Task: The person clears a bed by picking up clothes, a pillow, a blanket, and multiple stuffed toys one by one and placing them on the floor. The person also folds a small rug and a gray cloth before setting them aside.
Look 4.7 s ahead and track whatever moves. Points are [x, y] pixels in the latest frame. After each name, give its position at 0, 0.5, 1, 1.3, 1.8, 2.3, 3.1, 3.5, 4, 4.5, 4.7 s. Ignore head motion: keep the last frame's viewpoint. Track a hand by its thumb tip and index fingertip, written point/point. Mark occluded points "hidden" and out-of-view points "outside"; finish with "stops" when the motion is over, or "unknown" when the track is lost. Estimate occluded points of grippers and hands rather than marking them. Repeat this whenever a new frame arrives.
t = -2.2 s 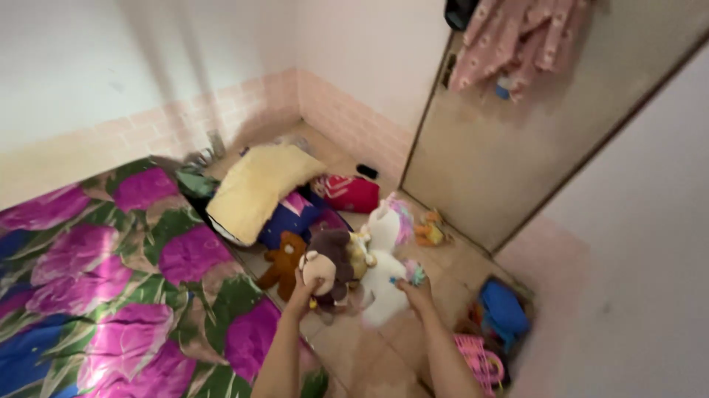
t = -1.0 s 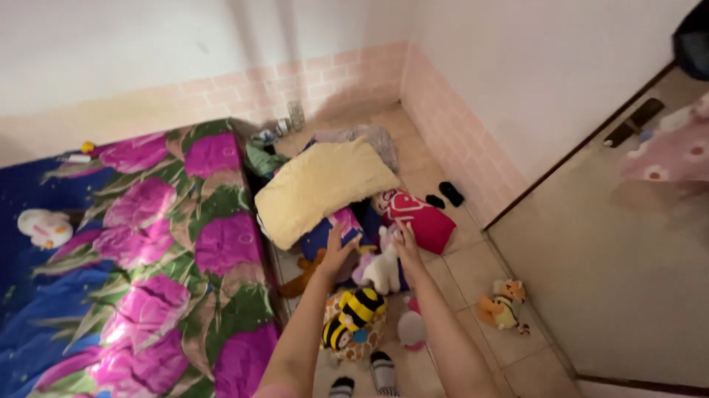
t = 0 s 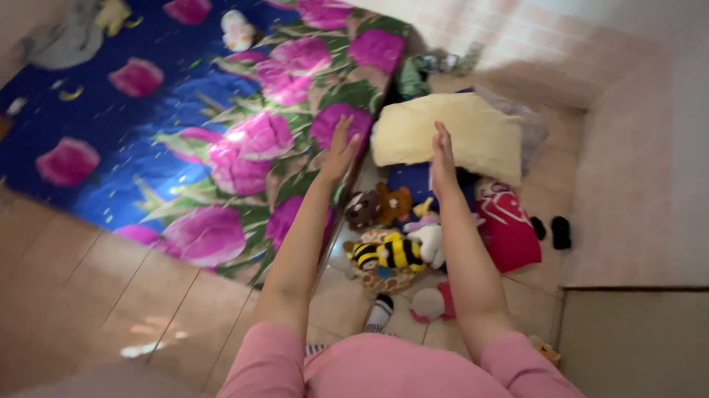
small white and purple tube: hidden hidden hidden hidden hidden outside outside outside [12, 72] outside outside
left hand: [358, 138]/[350, 119] [165, 180]/[156, 162] outside outside outside outside outside outside outside outside outside
right hand: [437, 137]/[436, 123] [257, 144]/[266, 128] [94, 129]/[101, 119] [19, 97]/[27, 92] outside outside outside outside [7, 84]/[8, 79] outside outside

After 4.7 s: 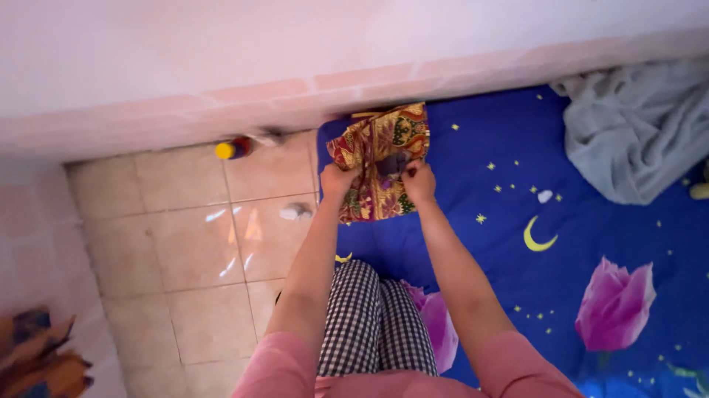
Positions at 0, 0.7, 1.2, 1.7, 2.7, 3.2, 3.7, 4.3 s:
folded brown batik cloth: [379, 164] [236, 245] [172, 300] [244, 365] stops
small white and purple tube: [401, 167] [262, 230] [221, 258] [229, 256] hidden hidden hidden hidden
small black hair accessory: [387, 166] [251, 233] [179, 252] [187, 251] hidden hidden hidden hidden
gray fleece cloth: [637, 127] [637, 127] [637, 127] [637, 127] [637, 127] [656, 117] [659, 129] outside
left hand: [361, 168]/[350, 171] [226, 246]/[221, 245] [194, 269]/[179, 264] [274, 194]/[259, 178] [522, 180]/[530, 156] [554, 159]/[579, 130] [530, 196]/[536, 183] [660, 204]/[679, 179]
right hand: [404, 171]/[408, 170] [281, 238]/[275, 228] [248, 237]/[239, 218] [336, 180]/[341, 158] [546, 227]/[570, 223] [537, 216]/[569, 210] [561, 214]/[579, 212] [588, 234]/[653, 236]

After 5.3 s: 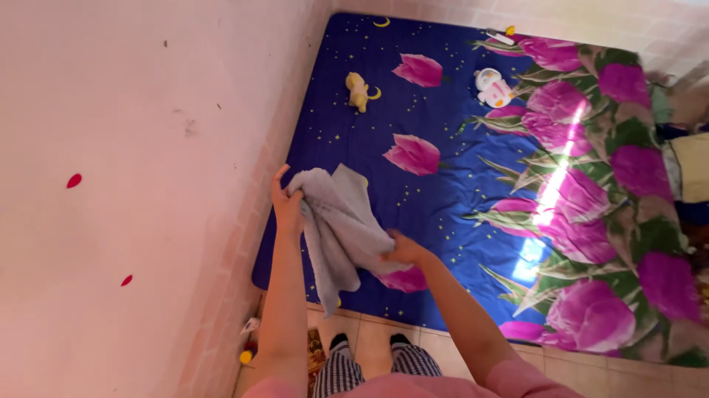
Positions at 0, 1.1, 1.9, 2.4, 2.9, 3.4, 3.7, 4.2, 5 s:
gray fleece cloth: [341, 227] [402, 262] [401, 262] [399, 233] [419, 238] [418, 257] [422, 254] [418, 246] [404, 249]
left hand: [302, 196]/[288, 170] [425, 230]/[422, 223] [397, 224]/[403, 200] [363, 167]/[362, 160] [383, 175]/[379, 170] [405, 215]/[416, 195] [405, 254]/[404, 238] [415, 228]/[422, 226] [398, 197]/[393, 204]
right hand: [379, 260]/[385, 231] [435, 240]/[437, 239] [420, 231]/[422, 233] [439, 248]/[448, 244] [462, 213]/[460, 210] [450, 228]/[445, 217] [483, 222]/[477, 215] [456, 234]/[454, 201] [431, 244]/[424, 233]

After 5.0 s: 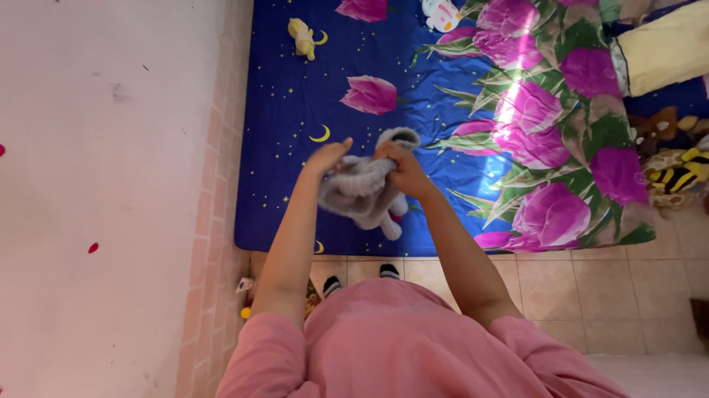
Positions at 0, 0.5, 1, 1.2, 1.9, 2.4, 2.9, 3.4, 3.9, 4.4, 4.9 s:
gray fleece cloth: [366, 186] [377, 191] [367, 192] [369, 189] [372, 189] [381, 179] [390, 165] [370, 163] [366, 134] [366, 169] [371, 195]
left hand: [351, 136]/[349, 146] [343, 172]/[349, 162] [329, 121]/[329, 116] [335, 128]/[341, 116] [361, 152]/[378, 146] [355, 170]/[357, 158] [283, 169]/[287, 168] [256, 105]/[256, 100] [240, 88]/[249, 90] [270, 115]/[283, 119] [298, 147]/[302, 142]
right hand: [387, 173]/[378, 163] [386, 180]/[385, 173] [389, 163]/[391, 162] [405, 155]/[411, 151] [400, 155]/[390, 145] [416, 138]/[413, 127] [463, 117]/[469, 113] [489, 122]/[493, 115] [490, 104]/[496, 100] [478, 115]/[477, 110] [440, 149]/[435, 144]

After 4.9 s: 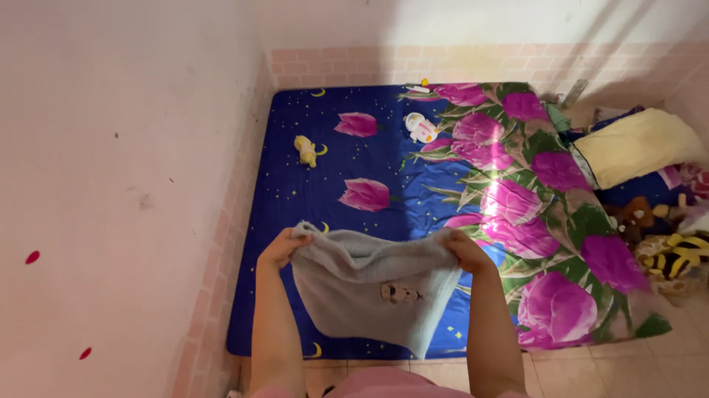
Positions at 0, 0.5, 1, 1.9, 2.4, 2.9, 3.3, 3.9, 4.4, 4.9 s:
gray fleece cloth: [377, 285] [367, 253] [384, 225] [389, 255] [391, 230] [368, 250] [365, 259] [390, 260] [376, 264] [385, 253]
left hand: [311, 239]/[314, 236] [304, 209]/[301, 208] [363, 194]/[383, 201] [352, 219]/[352, 200] [358, 209]/[358, 187] [347, 213]/[354, 196] [321, 199]/[325, 196] [348, 272]/[347, 267] [341, 234]/[342, 232] [352, 243]/[352, 230]
right hand: [439, 243]/[434, 238] [441, 220]/[442, 220] [389, 227]/[394, 198] [439, 211]/[438, 196] [444, 209]/[444, 198] [404, 258]/[389, 241] [398, 253]/[394, 234] [406, 239]/[408, 224] [407, 240]/[407, 225] [445, 219]/[420, 218]

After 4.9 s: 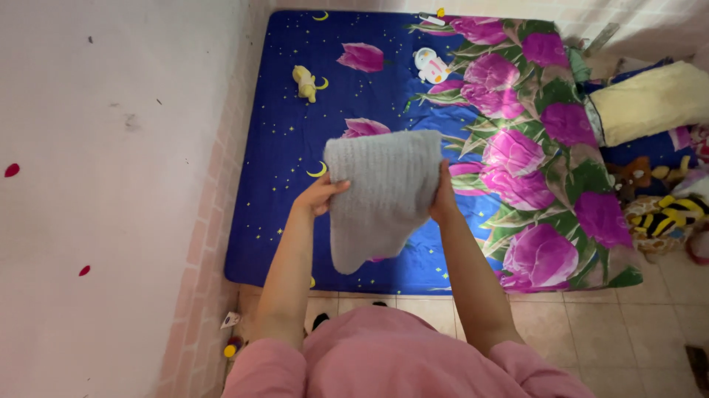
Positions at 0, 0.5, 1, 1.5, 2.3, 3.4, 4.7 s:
gray fleece cloth: [381, 193] [374, 205] [382, 178] [386, 191] [388, 177] [395, 198] [519, 225]
left hand: [347, 182]/[348, 169] [341, 159]/[334, 131] [338, 174]/[346, 148] [359, 189]/[356, 160] [347, 156]/[362, 163] [359, 208]/[362, 163] [517, 190]/[532, 173]
right hand: [447, 160]/[420, 158] [414, 182]/[422, 163] [419, 182]/[419, 159] [437, 168]/[443, 156] [432, 193]/[423, 178] [422, 179]/[421, 159] [544, 244]/[562, 228]

